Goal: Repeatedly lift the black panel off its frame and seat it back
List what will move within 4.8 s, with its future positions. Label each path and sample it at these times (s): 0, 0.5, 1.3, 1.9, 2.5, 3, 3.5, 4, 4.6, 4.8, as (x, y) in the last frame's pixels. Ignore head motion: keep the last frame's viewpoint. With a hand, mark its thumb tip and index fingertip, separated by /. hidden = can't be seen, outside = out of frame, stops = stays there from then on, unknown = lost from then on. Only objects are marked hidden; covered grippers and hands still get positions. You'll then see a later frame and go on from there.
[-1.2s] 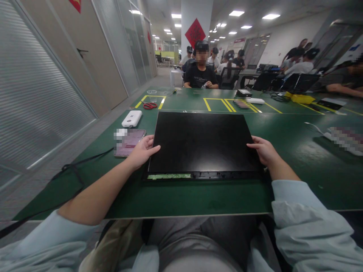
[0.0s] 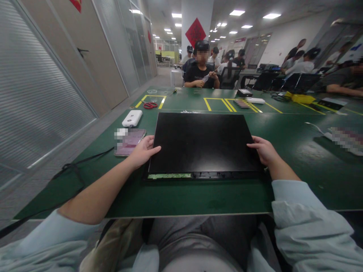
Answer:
left hand: (164, 148)/(160, 139) (165, 148)/(161, 137) (164, 149)/(160, 146) (164, 150)/(160, 145) (164, 150)/(160, 144) (164, 150)/(160, 143) (161, 149)/(160, 138) (155, 149)/(159, 137) (155, 144)/(154, 133) (154, 142)/(153, 134)
right hand: (246, 146)/(245, 138) (247, 145)/(246, 137) (246, 146)/(244, 140) (249, 144)/(253, 130) (250, 144)/(250, 134) (244, 143)/(246, 139) (250, 144)/(248, 140) (248, 148)/(245, 144) stops

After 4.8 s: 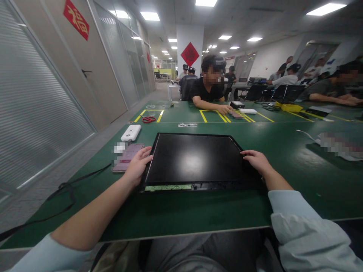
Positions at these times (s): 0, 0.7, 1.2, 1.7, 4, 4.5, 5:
flat black glossy panel: (196, 156) (196, 154) (198, 154) (197, 154) (225, 142) (253, 137) (267, 140)
left hand: (153, 156)/(152, 148) (158, 156)/(155, 149) (157, 153)/(161, 147) (161, 158)/(162, 148) (159, 159)/(159, 150) (160, 161)/(161, 151) (161, 161)/(161, 151)
right hand: (244, 158)/(240, 155) (244, 158)/(240, 155) (244, 158)/(240, 155) (244, 158)/(240, 155) (264, 149)/(262, 147) (279, 151)/(283, 153) (282, 152)/(292, 154)

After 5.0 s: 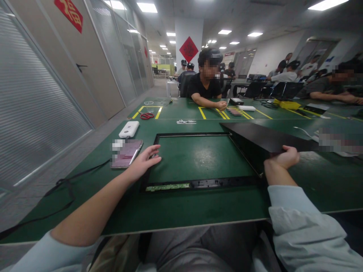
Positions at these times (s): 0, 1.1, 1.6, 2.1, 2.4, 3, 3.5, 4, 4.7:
flat black glossy panel: (267, 137) (260, 136) (259, 136) (253, 134) (240, 135) (206, 146) (199, 147) (193, 148) (195, 150)
left hand: (162, 158)/(162, 148) (163, 161)/(162, 150) (163, 162)/(162, 151) (163, 160)/(162, 150) (159, 153)/(158, 145) (157, 153)/(160, 146) (154, 152)/(156, 142) (149, 149)/(151, 140) (151, 149)/(152, 143)
right hand: (282, 148)/(291, 150) (267, 151)/(275, 151) (264, 150)/(271, 148) (267, 147)/(274, 145) (271, 145)/(272, 141) (259, 148)/(255, 141) (249, 148)/(245, 144) stops

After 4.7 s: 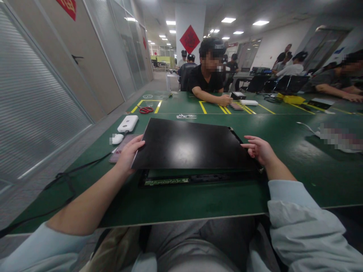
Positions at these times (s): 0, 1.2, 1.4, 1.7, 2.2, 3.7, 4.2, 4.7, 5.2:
left hand: (147, 143)/(148, 136) (156, 147)/(156, 141) (156, 146)/(155, 141) (155, 145)/(155, 141) (156, 147)/(156, 141) (158, 150)/(155, 141) stops

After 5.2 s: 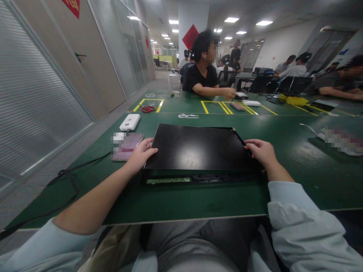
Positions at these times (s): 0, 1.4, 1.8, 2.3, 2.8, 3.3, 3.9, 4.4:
left hand: (160, 150)/(157, 141) (160, 150)/(157, 141) (160, 151)/(156, 141) (160, 148)/(156, 141) (158, 147)/(156, 140) (160, 153)/(159, 146) (160, 157)/(159, 148) (161, 157)/(159, 149)

